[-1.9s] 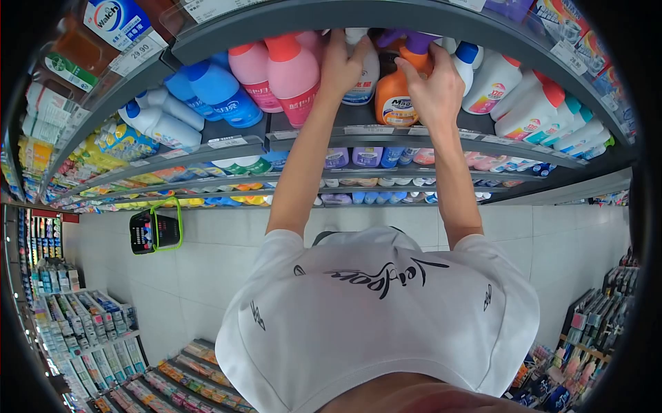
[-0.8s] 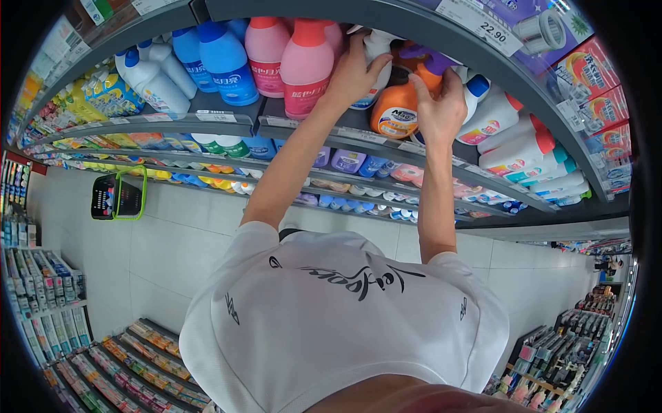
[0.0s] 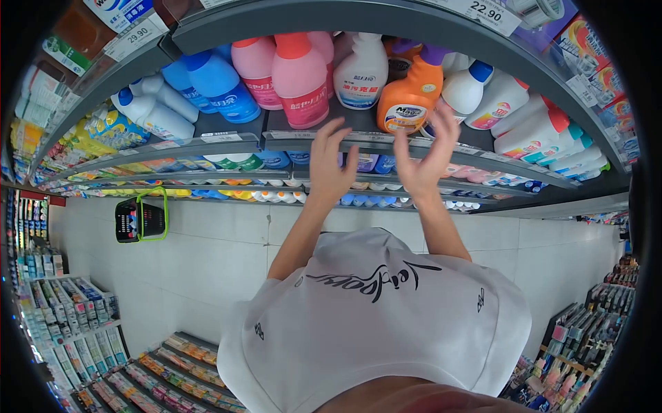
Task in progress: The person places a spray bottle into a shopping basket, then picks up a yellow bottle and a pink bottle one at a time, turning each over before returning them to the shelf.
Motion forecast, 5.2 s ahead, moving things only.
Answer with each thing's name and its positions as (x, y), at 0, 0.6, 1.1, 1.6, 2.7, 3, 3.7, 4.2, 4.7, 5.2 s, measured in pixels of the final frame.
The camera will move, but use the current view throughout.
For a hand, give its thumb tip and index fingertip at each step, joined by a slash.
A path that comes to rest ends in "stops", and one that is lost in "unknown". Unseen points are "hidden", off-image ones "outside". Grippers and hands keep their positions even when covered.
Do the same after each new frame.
left hand: (354, 150)/(345, 128) (317, 114)/(282, 104) (311, 114)/(281, 99) (273, 166)/(262, 159) (210, 322)/(214, 321) (185, 328)/(190, 326) (144, 300)/(145, 299) (147, 257)/(149, 256) (163, 261)/(166, 260) (160, 226)/(163, 226)
right hand: (402, 130)/(432, 109) (368, 197)/(371, 185) (389, 214)/(392, 204) (347, 219)/(348, 209) (253, 238)/(255, 237) (165, 266)/(169, 265) (165, 260)/(170, 261) (195, 291)/(200, 294) (220, 286)/(224, 291) (229, 277)/(234, 279)

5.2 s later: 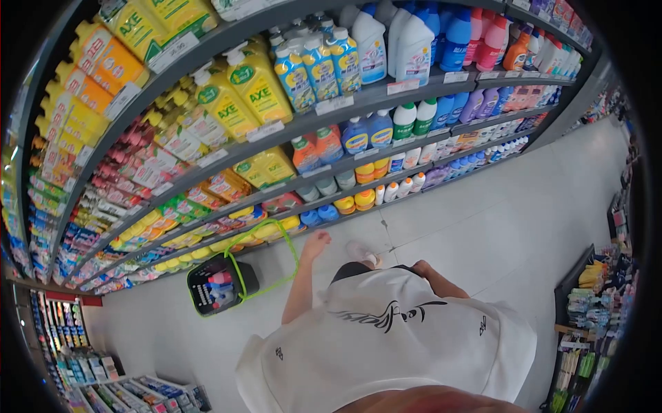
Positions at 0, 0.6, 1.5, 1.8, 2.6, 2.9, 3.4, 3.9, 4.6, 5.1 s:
yellow AXE dish soap pump bottle: (225, 103) (225, 103) (228, 106) (228, 108) (223, 113) (225, 113) (190, 134) (283, 212) (332, 288) (290, 319)
left hand: (328, 234)/(328, 235) (248, 138)/(234, 134) (218, 78)/(198, 76) (211, 72)/(198, 70) (214, 97)/(209, 96) (212, 100)/(209, 97) (156, 138)/(152, 137) (240, 195)/(234, 191) (287, 282)/(304, 262) (264, 331)/(277, 310)
right hand: (408, 270)/(412, 270) (369, 189)/(373, 185) (369, 217)/(371, 211) (364, 209)/(366, 204) (363, 212)/(364, 207) (362, 211)/(362, 206) (356, 210)/(356, 206) (302, 187)/(284, 210) (337, 285)/(320, 280) (286, 335)/(279, 316)

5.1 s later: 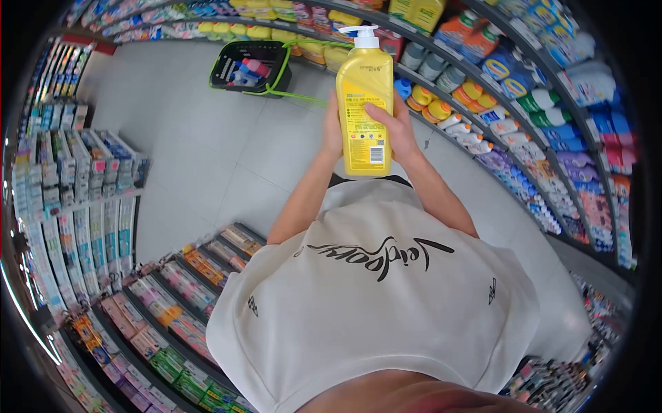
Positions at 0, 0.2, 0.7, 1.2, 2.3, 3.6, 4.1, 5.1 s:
yellow AXE dish soap pump bottle: (365, 106) (286, 107) (189, 126) (137, 127) (124, 63) (158, 29) (163, 21) (169, 23)
left hand: (328, 93)/(358, 88) (246, 91)/(275, 79) (173, 138)/(194, 118) (129, 140)/(145, 115) (121, 73)/(115, 62) (143, 51)/(154, 44) (149, 43)/(163, 37) (154, 48)/(166, 39)
right hand: (368, 108)/(367, 89) (282, 107)/(282, 89) (177, 126)/(175, 118) (127, 123)/(129, 97) (129, 55)/(130, 57) (170, 16)/(164, 24) (167, 14)/(169, 20) (177, 20)/(169, 27)

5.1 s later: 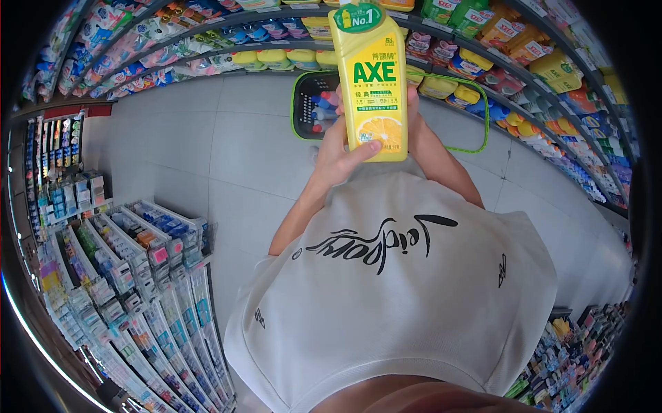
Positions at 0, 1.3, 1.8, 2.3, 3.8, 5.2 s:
yellow AXE dish soap pump bottle: (373, 81) (392, 88) (385, 101) (377, 109) (374, 115) (373, 114)
left hand: (376, 143)/(372, 116) (356, 112)/(344, 93) (354, 58)/(342, 33) (338, 69)/(332, 44) (326, 82)/(331, 53) (342, 71)/(338, 54)
right hand: (416, 88)/(349, 82) (436, 98)/(364, 82) (427, 110)/(356, 86) (415, 122)/(348, 96) (414, 131)/(344, 101) (414, 128)/(349, 104)

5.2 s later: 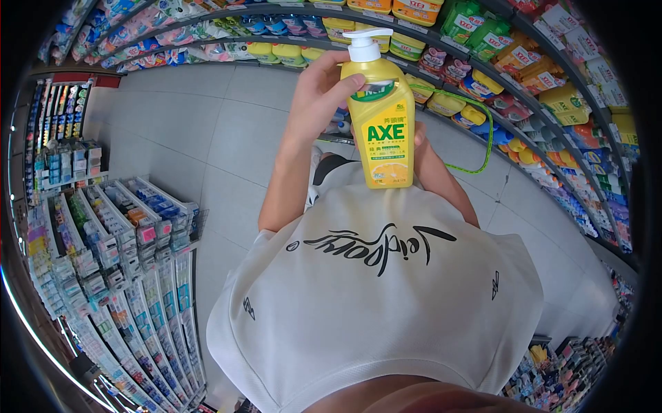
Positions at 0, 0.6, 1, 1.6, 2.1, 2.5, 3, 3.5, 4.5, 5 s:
yellow AXE dish soap pump bottle: (383, 121) (388, 125) (387, 128) (384, 131) (380, 130) (375, 130) stops
left hand: (360, 75)/(358, 58) (371, 99)/(369, 64) (371, 106)/(367, 69) (370, 105)/(364, 71) (372, 99)/(360, 69) (381, 100)/(361, 70) (369, 89)/(353, 75) (346, 81)/(348, 69) (351, 101)/(351, 70) (352, 107)/(353, 73)
right hand: (420, 140)/(360, 109) (424, 140)/(366, 104) (423, 141)/(366, 104) (419, 146)/(365, 110) (413, 147)/(361, 113) (411, 148)/(360, 114) (405, 150)/(356, 117) (404, 150)/(355, 117) unknown

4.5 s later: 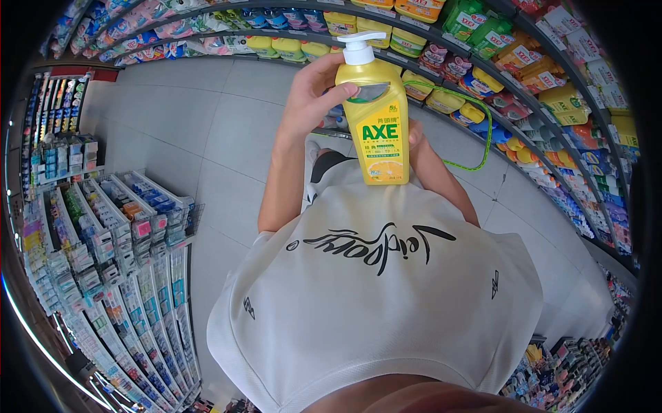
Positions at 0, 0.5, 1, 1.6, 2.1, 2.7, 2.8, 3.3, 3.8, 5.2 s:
yellow AXE dish soap pump bottle: (376, 119) (376, 121) (374, 124) (369, 123) (368, 116) (363, 119) (360, 119) (359, 118) (360, 119) (339, 121)
left hand: (356, 88)/(356, 59) (357, 95)/(358, 61) (346, 86)/(353, 61) (333, 63)/(343, 62) (347, 62)/(347, 62) (348, 59)/(343, 65) (348, 61)/(341, 65) (320, 57)/(333, 59) (332, 68)/(337, 61) (291, 94)/(340, 79)

